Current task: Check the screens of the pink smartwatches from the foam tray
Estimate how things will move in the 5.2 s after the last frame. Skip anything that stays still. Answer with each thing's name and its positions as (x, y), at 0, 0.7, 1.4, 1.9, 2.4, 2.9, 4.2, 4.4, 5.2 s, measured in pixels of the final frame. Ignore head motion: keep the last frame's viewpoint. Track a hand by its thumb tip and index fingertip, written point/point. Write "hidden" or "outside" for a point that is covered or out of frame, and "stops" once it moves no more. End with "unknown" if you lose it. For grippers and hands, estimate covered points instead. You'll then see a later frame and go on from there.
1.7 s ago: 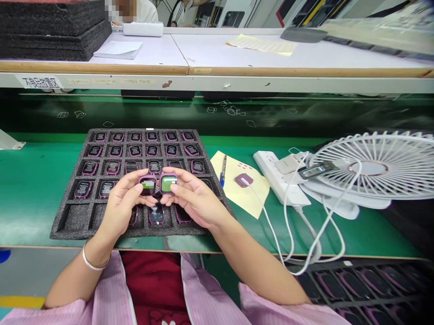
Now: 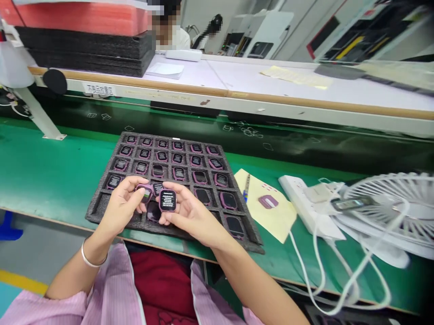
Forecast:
pink smartwatch: (144, 193) (109, 207) stops
pink smartwatch: (168, 200) (127, 208) (130, 206) stops
pink smartwatch: (154, 211) (154, 212) (155, 213) (165, 198) (168, 182) (167, 182) (168, 184) stops
pink smartwatch: (181, 216) (181, 216) (179, 217) (208, 211) (193, 179) (194, 181) (195, 185) stops
left hand: (147, 189)/(146, 184) (105, 211)/(112, 191) (160, 213)/(148, 206) (171, 203)/(174, 195) (176, 186)/(173, 171) (175, 186)/(171, 172) (178, 186)/(173, 174) stops
right hand: (163, 215)/(162, 186) (136, 213)/(135, 191) (172, 218)/(179, 214) (203, 208)/(194, 202) (199, 184)/(186, 169) (201, 185)/(185, 172) (202, 190)/(185, 176) stops

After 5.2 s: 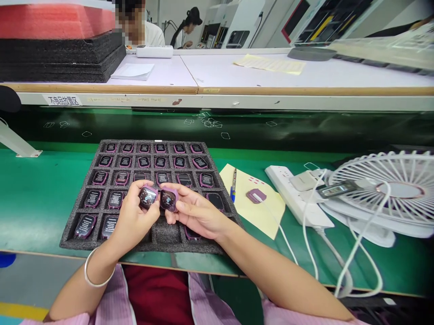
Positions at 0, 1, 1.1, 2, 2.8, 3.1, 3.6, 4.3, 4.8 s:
right hand: (176, 204)/(161, 187) (176, 205)/(162, 188) (176, 201)/(162, 186) (171, 200)/(166, 183) (170, 201)/(166, 186) (170, 202)/(166, 187) (170, 203)/(166, 185) (172, 194)/(168, 187) (170, 202)/(168, 188)

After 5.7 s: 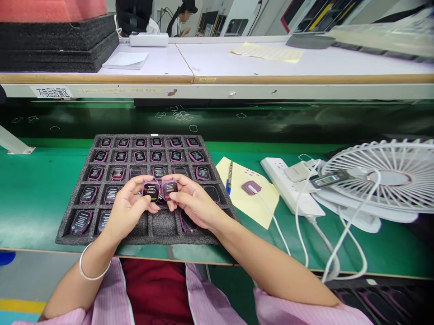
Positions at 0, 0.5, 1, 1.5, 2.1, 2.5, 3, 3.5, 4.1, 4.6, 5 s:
pink smartwatch: (151, 190) (140, 201) (117, 224) (137, 169) (142, 171) (142, 171) (142, 172) stops
pink smartwatch: (170, 189) (167, 196) (206, 288) (161, 172) (164, 168) (163, 171) stops
right hand: (168, 196)/(163, 181) (166, 214)/(160, 184) outside/(176, 279) (167, 180)/(156, 159) (168, 176)/(158, 158) (165, 181)/(158, 161) (164, 181)/(158, 161) (162, 182)/(157, 160) stops

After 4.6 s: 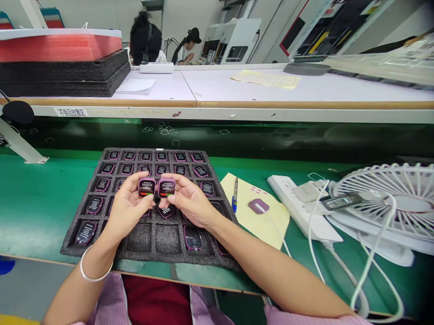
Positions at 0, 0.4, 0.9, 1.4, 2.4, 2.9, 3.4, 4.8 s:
pink smartwatch: (146, 187) (150, 188) (153, 190) (153, 190) (155, 69) (152, 40) (155, 130) (158, 129)
pink smartwatch: (167, 187) (168, 187) (171, 188) (172, 188) (193, 67) (201, 37) (195, 129) (188, 128)
left hand: (155, 196)/(147, 174) (156, 198)/(149, 175) (154, 193)/(153, 178) (153, 196)/(152, 178) (138, 63)/(153, 33) (149, 47)/outside (172, 150)/(157, 91) (169, 136)/(161, 106)
right hand: (166, 198)/(162, 177) (166, 198)/(163, 176) (166, 192)/(164, 179) (167, 196)/(165, 179) (211, 28)/(192, 40) (214, 22)/outside (191, 158)/(191, 102) (186, 135)/(180, 108)

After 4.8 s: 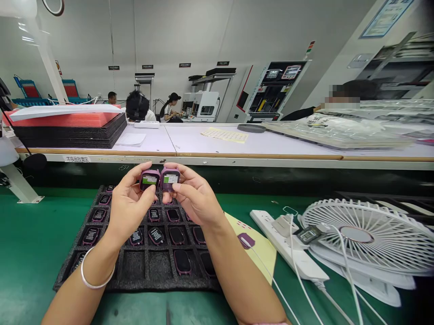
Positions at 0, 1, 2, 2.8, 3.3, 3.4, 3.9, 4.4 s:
pink smartwatch: (150, 180) (151, 180) (153, 181) (150, 193) (145, 191) (144, 191) (138, 189) (148, 182)
pink smartwatch: (170, 180) (171, 179) (171, 180) (180, 193) (182, 202) (183, 204) (187, 216) (177, 185)
left hand: (157, 186)/(152, 164) (156, 185)/(152, 165) (156, 182)/(153, 166) (145, 190)/(154, 176) unknown
right hand: (169, 185)/(164, 166) (169, 188)/(165, 166) (169, 180)/(165, 167) (185, 178)/(169, 179) unknown

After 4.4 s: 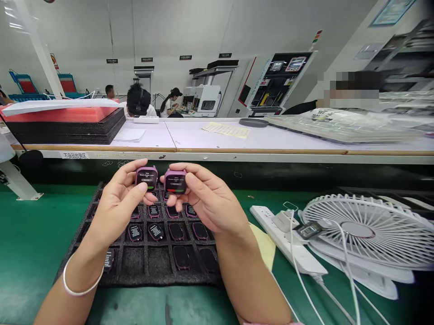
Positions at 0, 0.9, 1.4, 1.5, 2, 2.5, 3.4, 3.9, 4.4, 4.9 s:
left hand: (148, 182)/(147, 161) (158, 191)/(150, 163) (158, 191)/(150, 164) (158, 191)/(151, 167) (155, 193)/(152, 168) (157, 191)/(153, 166) (154, 187)/(154, 168) (158, 183)/(153, 172) (159, 185)/(153, 167) (148, 177)/(153, 169)
right hand: (182, 173)/(169, 168) (172, 193)/(166, 167) (172, 193)/(166, 168) (172, 192)/(166, 168) (172, 194)/(165, 168) (170, 192)/(165, 168) (171, 190)/(165, 168) (167, 183)/(162, 171) (168, 188)/(164, 168) (171, 182)/(164, 171)

